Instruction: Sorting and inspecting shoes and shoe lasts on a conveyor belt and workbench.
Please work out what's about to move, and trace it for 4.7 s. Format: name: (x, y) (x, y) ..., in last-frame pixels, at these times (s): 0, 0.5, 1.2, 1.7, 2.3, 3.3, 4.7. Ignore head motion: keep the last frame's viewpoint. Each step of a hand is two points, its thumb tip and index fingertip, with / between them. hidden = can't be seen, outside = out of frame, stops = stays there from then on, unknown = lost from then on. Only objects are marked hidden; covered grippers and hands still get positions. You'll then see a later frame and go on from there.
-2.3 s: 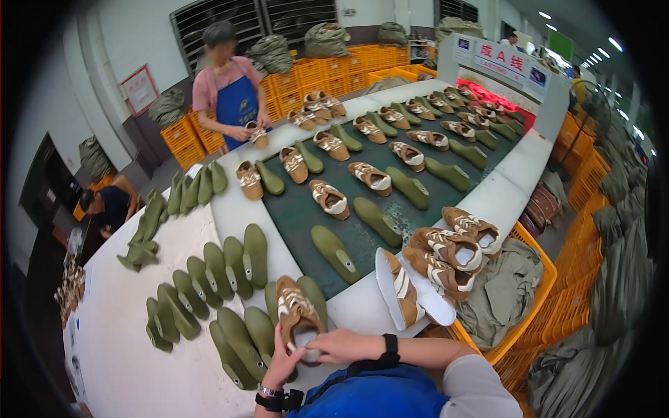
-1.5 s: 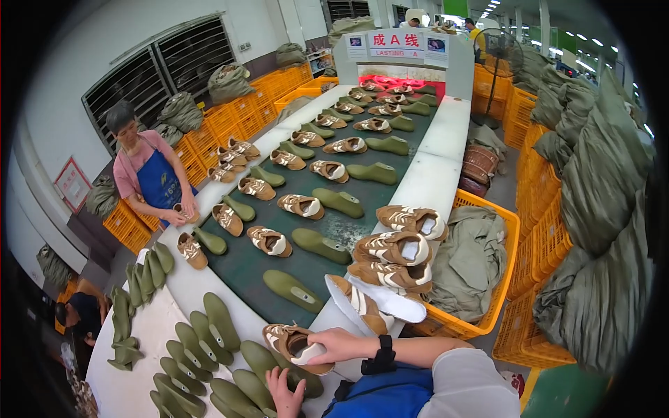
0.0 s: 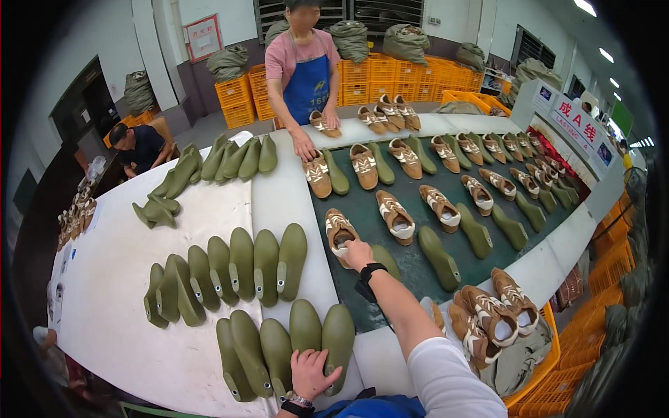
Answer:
brown sneaker with white stripes: (341, 236) (359, 244) stops
brown sneaker with white stripes: (433, 313) (433, 313) (433, 313) (424, 341) (393, 355) stops
brown sneaker with white stripes: (456, 360) (456, 360) (456, 360) (456, 360) (446, 344) (426, 348) (426, 348)
brown sneaker with white stripes: (470, 336) (470, 336) (470, 336) (470, 336) (470, 336) (458, 340) (454, 341)
left hand: (339, 368)/(326, 353) (337, 367)/(325, 352) (319, 356)/(310, 342) (325, 358)/(315, 344) (324, 360)/(313, 346) (322, 360)/(312, 346) (331, 358)/(323, 344)
right hand: (344, 257)/(345, 248) (356, 341)/(346, 331) (438, 391)/(440, 384) (423, 368)/(440, 352) (443, 370)/(454, 356) (470, 362)/(472, 359) (292, 364)/(289, 356)

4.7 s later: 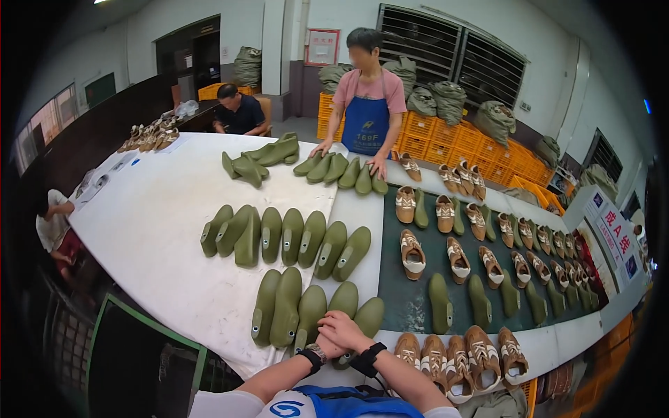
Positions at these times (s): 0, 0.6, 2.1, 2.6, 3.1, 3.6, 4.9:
right hand: (321, 330)/(319, 324) (317, 330)/(318, 324) (317, 329)/(317, 324) (318, 329)/(319, 323) (318, 329)/(318, 324) (313, 327)/(314, 322) (334, 329)/(337, 318)

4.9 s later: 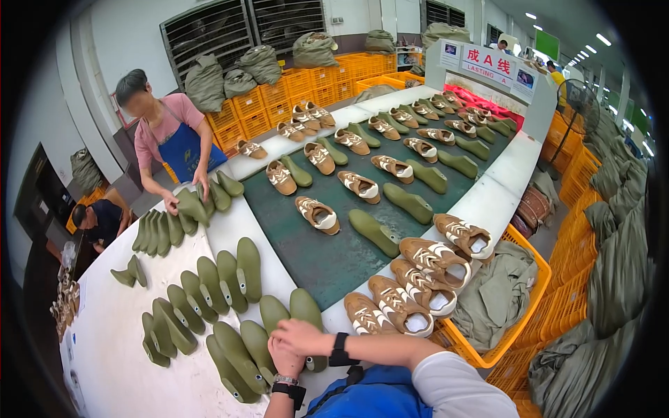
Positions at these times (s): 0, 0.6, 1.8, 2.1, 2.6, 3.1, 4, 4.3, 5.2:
green shoe last: (307, 319) (309, 325) (310, 269) (311, 270) (313, 265) (309, 268) (312, 266) (311, 264) (322, 263)
left hand: (296, 341)/(292, 336) (295, 339)/(295, 335) (295, 346)/(295, 342) (294, 345)/(292, 340) (295, 341)/(294, 337) (296, 341)/(296, 338) (296, 341)/(296, 338) (294, 340)/(293, 337) (279, 347)/(277, 340)
right hand: (282, 347)/(276, 335) (307, 359)/(300, 336) (316, 279)/(310, 273) (316, 287)/(311, 279) (330, 288)/(321, 284) (328, 288)/(327, 287) (336, 283)/(333, 284) (332, 284)/(328, 283) (379, 356)/(374, 354)

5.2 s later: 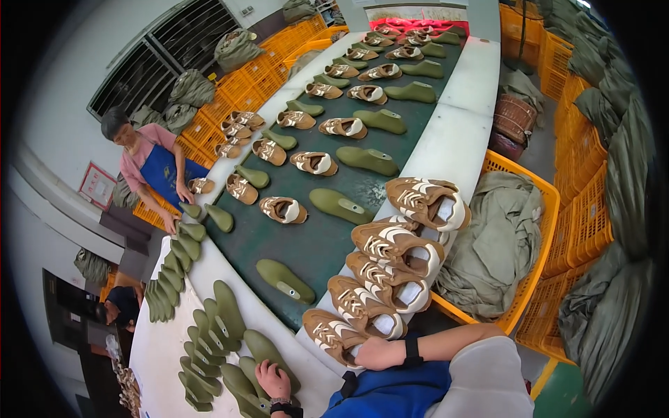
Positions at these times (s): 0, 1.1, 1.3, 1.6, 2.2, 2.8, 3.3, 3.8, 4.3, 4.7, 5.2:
brown sneaker with white stripes: (337, 336) (313, 371) (326, 369) (331, 360) (222, 273) (247, 268) (248, 260) stops
green shoe last: (285, 281) (285, 281) (285, 281) (285, 281) (285, 281) (285, 281) (281, 270) (285, 264) stops
brown sneaker with white stripes: (241, 189) (241, 189) (241, 189) (241, 189) (241, 189) (241, 189) (241, 189) (241, 189) (244, 188) (223, 212) (249, 296)
left hand: (279, 371)/(276, 366) (256, 373)/(268, 369) (278, 364)/(289, 356) (289, 357)/(302, 348) (332, 352)/(330, 347) (328, 354)/(332, 352) (322, 350)/(320, 346) (339, 364)/(337, 361) (336, 351)/(331, 345) (305, 342)/(302, 336) (246, 323)/(261, 299)
right hand: (369, 363)/(364, 361) (343, 349)/(340, 356) (355, 366)/(351, 361) (363, 358)/(358, 351) (234, 273)/(235, 262) (269, 273)/(263, 266) (305, 279)/(293, 266) (259, 189)/(257, 183) (264, 195)/(267, 185) (250, 186)/(245, 176) (236, 249)/(235, 241)

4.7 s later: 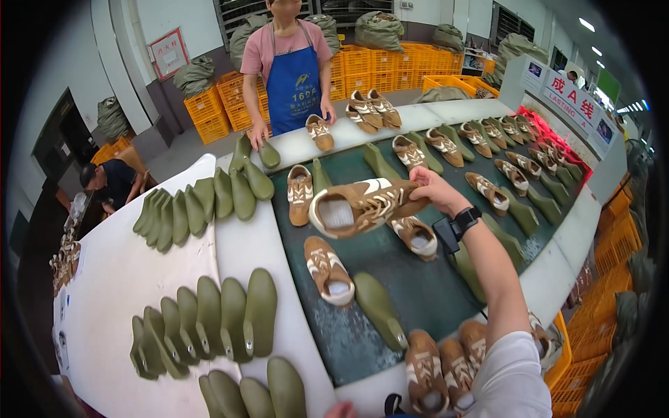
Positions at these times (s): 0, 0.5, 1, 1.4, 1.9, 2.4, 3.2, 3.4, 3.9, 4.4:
green shoe last: (286, 389) (286, 389) (286, 389) (286, 389) (286, 389) (286, 389) (286, 389) (284, 386) (280, 380) (322, 384)
brown sneaker with white stripes: (366, 206) (412, 359) (400, 383) (390, 386) (362, 374) (329, 396) (316, 406) outside outside (259, 417)
left hand: (344, 395)/(339, 385) (380, 409)/(389, 369) (384, 410)/(392, 381) (371, 415)/(379, 388) (331, 393)/(333, 379) (307, 407)/(306, 394) outside/(276, 395) outside/(290, 405) outside outside/(263, 413)
right hand: (411, 196)/(411, 180) (402, 292)/(396, 275) (406, 389)/(391, 376) (406, 392)/(402, 383) (401, 387)/(393, 380) (413, 263)/(405, 233) (329, 404)/(318, 399) outside (272, 412)/(273, 399) outside/(327, 409)

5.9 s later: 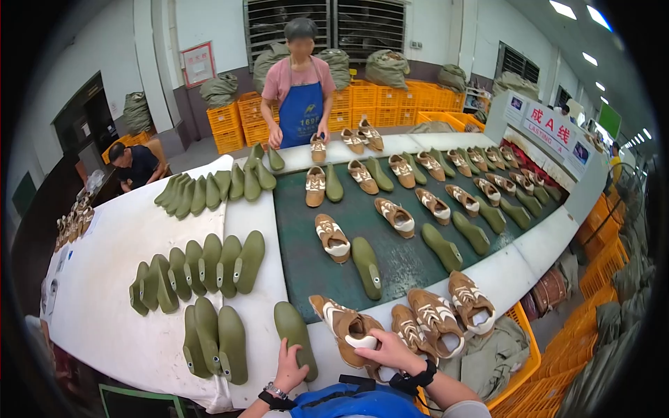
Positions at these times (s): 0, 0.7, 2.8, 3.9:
green shoe last: (295, 338) (306, 275) (329, 269) (329, 269)
brown sneaker with white stripes: (348, 329) (394, 324) (282, 239) (284, 250)
green shoe last: (232, 344) (232, 344) (229, 335) (266, 342)
left hand: (309, 369)/(298, 349) (316, 290)/(311, 274) (235, 361)/(222, 347) (229, 341)/(207, 337)
right hand: (357, 353)/(365, 344) (404, 365)/(417, 359) (305, 272)/(299, 260) (248, 353)/(252, 329)

